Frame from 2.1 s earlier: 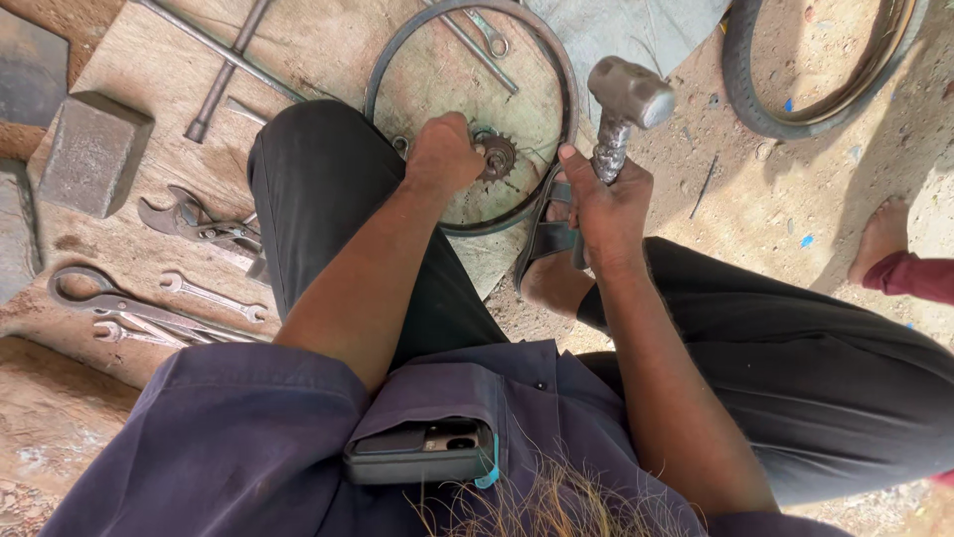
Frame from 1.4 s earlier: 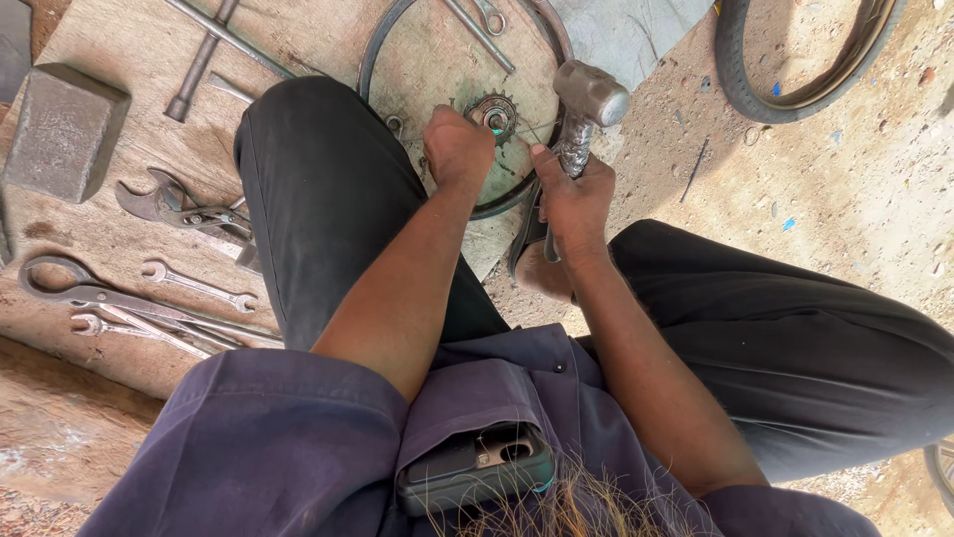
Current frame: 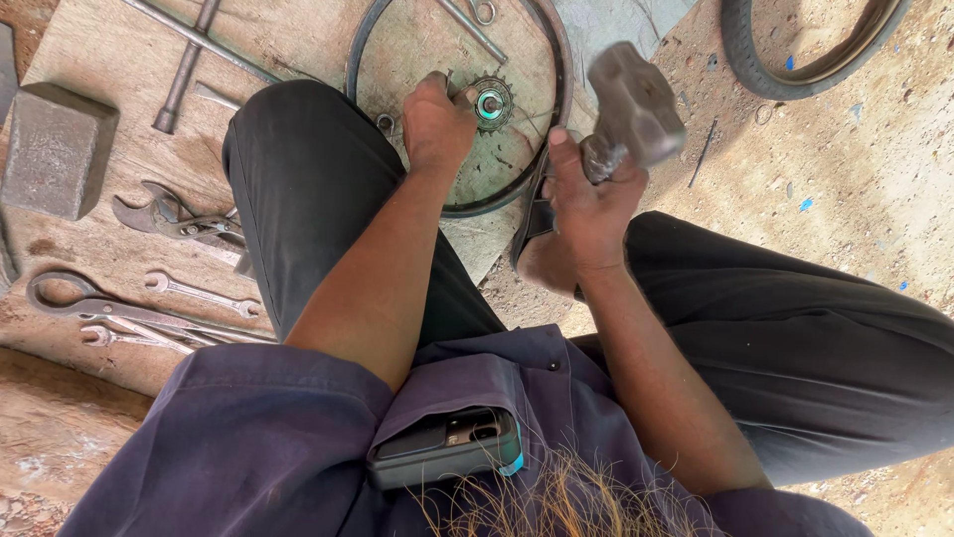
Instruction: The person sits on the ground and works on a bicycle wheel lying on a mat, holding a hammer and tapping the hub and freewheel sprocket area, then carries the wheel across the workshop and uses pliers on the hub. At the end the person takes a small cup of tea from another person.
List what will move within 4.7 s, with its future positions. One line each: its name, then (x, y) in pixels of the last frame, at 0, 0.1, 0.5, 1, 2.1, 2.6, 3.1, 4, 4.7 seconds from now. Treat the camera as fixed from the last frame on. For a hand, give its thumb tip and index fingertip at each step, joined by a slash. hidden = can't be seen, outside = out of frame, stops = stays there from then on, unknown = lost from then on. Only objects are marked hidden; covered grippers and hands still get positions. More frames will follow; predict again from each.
metal-handled hammer: (608, 149) (585, 162) (652, 173) (612, 173) (556, 136) (574, 119) (597, 111) (546, 127) (781, 247)
short metal punch: (452, 87) (452, 85) (459, 89) (457, 89) (444, 58) (478, 56) (477, 74) (470, 96) (496, 64)
left hand: (468, 92)/(450, 97) (468, 93)/(450, 96) (471, 99)/(454, 101) (472, 98)/(453, 102) (466, 44)/(455, 47) (485, 64)/(488, 52) (484, 81)/(489, 69) (468, 104)/(466, 96) (490, 69)/(491, 57)
right hand: (550, 147)/(555, 175) (543, 158)/(548, 178) (561, 151)/(563, 167) (553, 155)/(562, 164) (522, 147)/(535, 161) (533, 128)/(544, 137) (571, 90)/(578, 86) (519, 120)/(527, 147) (739, 252)/(711, 227)

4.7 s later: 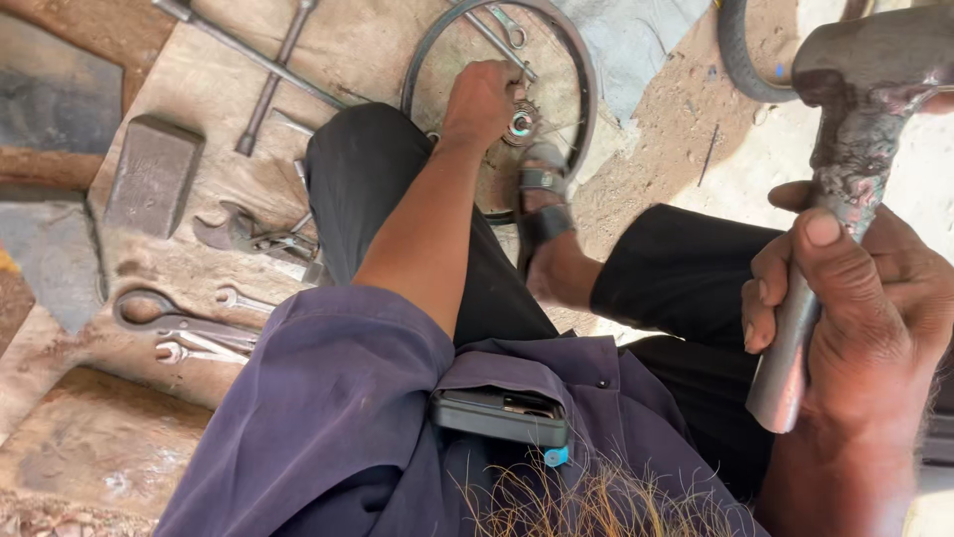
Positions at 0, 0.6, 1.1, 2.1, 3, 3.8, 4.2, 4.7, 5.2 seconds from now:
metal-handled hammer: (842, 201) (677, 121) (614, 106) (556, 151) outside stops
small bicycle wheel rim with hub and sprocket: (499, 107) (499, 107) (499, 107) (499, 107) (506, 109) (484, 132) (497, 118) (498, 117) (502, 111)
short metal punch: (522, 82) (526, 89) (536, 93) (505, 127) hidden hidden hidden hidden hidden
left hand: (516, 87)/(516, 76) (523, 103)/(525, 93) (514, 112)/(523, 104) (513, 148)/(508, 135) (518, 117)/(511, 111) (484, 140)/(467, 132) (488, 163)/(483, 152) (493, 138)/(490, 135) (501, 126)/(490, 119)
right hand: (814, 205)/(773, 194) (663, 112)/(644, 126) (595, 95)/(595, 122) (546, 154)/(563, 176) (529, 131)/(531, 124) (524, 82)/(528, 67) (554, 103)/(560, 92) (550, 100)/(553, 94) (530, 120)/(531, 135)

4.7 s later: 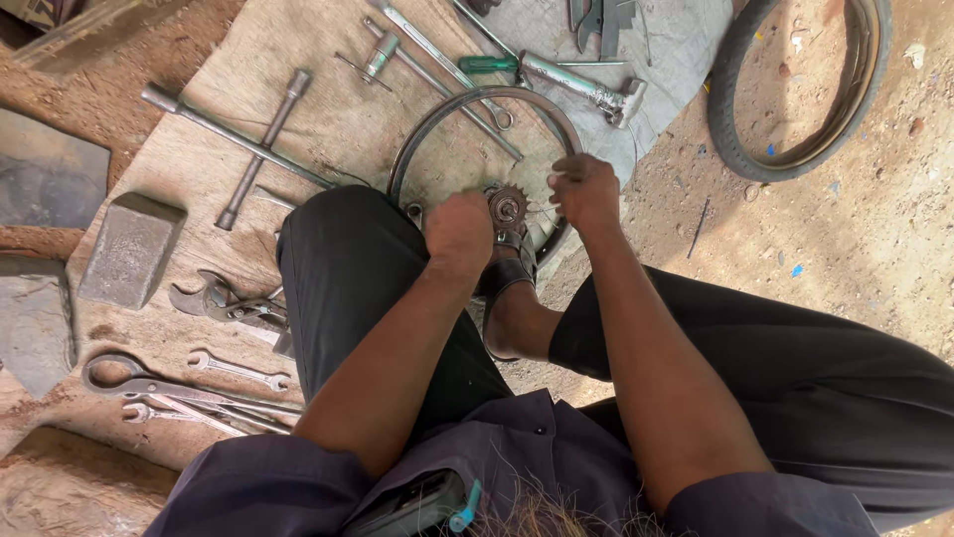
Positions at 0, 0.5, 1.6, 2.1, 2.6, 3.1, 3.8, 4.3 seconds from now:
left hand: (481, 204)/(479, 200) (490, 193)/(479, 186) (508, 184)/(493, 174) (501, 194)/(483, 197) (507, 197)/(490, 211) (513, 187)/(490, 184) (515, 189)/(490, 182) (502, 180)/(473, 163)
right hand: (537, 174)/(542, 167) (517, 192)/(519, 203) (523, 172)/(516, 203) (515, 166)/(526, 187) (503, 160)/(522, 176) (517, 161)/(520, 190) (521, 163)/(520, 194) (521, 169)/(521, 198)

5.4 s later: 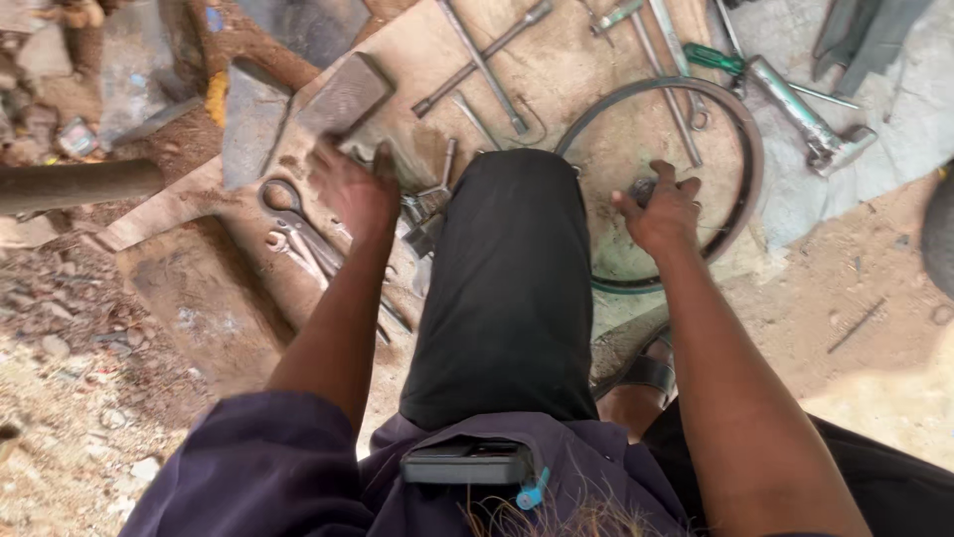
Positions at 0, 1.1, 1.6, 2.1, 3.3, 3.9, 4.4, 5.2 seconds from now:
small bicycle wheel rim with hub and sprocket: (656, 185) (647, 186) (647, 186) (647, 186) (647, 189) (648, 185) outside hidden
steel slip-joint pliers: (420, 206) (827, 270) (815, 197) (805, 18) (841, 76) stops
left hand: (394, 139)/(340, 116) (752, 133)/(739, 121) (471, 126)/(455, 103) (301, 311)/(281, 303) (397, 497)/(349, 487) outside outside unknown
right hand: (609, 190)/(662, 150) (770, 306)/(830, 231) (827, 246)/(842, 181) (709, 95)/(719, 36) (651, 233)/(633, 198) (664, 242)/(648, 189) outside unknown

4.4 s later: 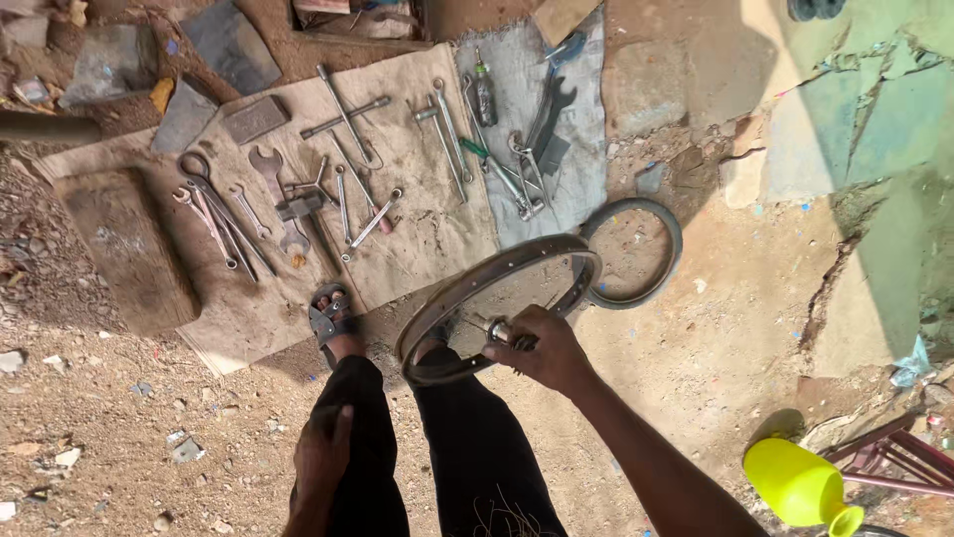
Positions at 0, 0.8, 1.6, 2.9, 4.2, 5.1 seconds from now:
small bicycle wheel rim with hub and sprocket: (499, 310) (766, 533) outside outside outside outside
left hand: (350, 404)/(334, 399) (643, 467)/(644, 451) (884, 451)/(848, 442) (818, 196)/(786, 173) unknown
right hand: (490, 360)/(511, 346) (680, 491)/(654, 481) (897, 521)/(852, 519) outside/(937, 431) outside outside

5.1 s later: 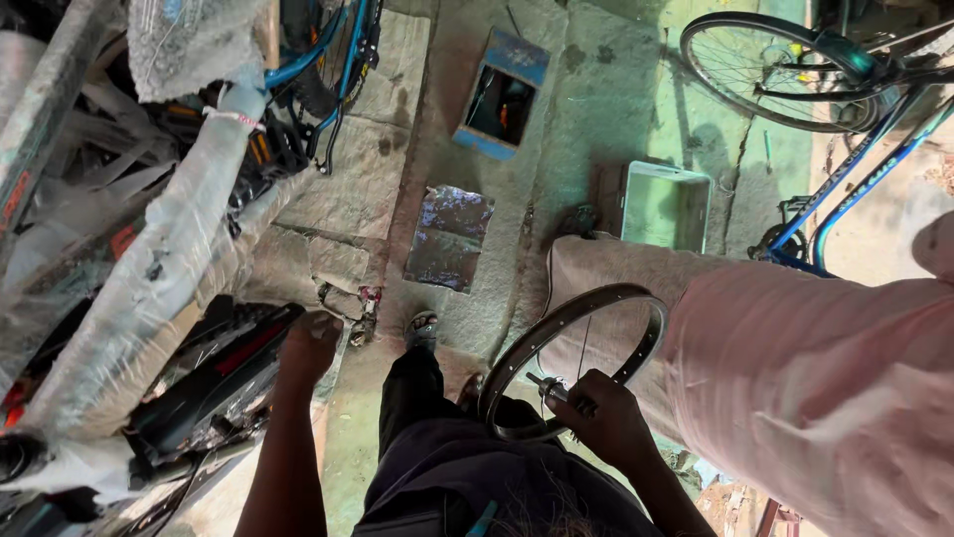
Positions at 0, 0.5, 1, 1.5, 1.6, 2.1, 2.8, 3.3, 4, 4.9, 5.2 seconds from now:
small bicycle wheel rim with hub and sprocket: (574, 362) (570, 264) (574, 212) (604, 151) (608, 136) (663, 66) (572, 126) (558, 133) (545, 118) (562, 117) (565, 114)
blue wooden toolbox: (502, 94) (502, 94) (502, 94) (502, 94) (502, 94) (502, 94) (502, 94) (496, 88) outside (406, 2) (406, 2)
left hand: (342, 317)/(325, 307) (223, 107)/(180, 67) (198, 137)/(31, 43) (161, 109)/outside (210, 76)/(95, 10) outside (442, 72)/(433, 77) (484, 73)/(470, 91) outside outside outside
right hand: (551, 404)/(574, 408) (546, 300)/(570, 308) (550, 237)/(569, 255) (582, 160)/(592, 192) (586, 147)/(595, 176) (631, 75)/(642, 105) (583, 135)/(575, 141) (569, 145)/(559, 143) (546, 126)/(541, 129) (558, 119)/(552, 120) (566, 119)/(561, 115)

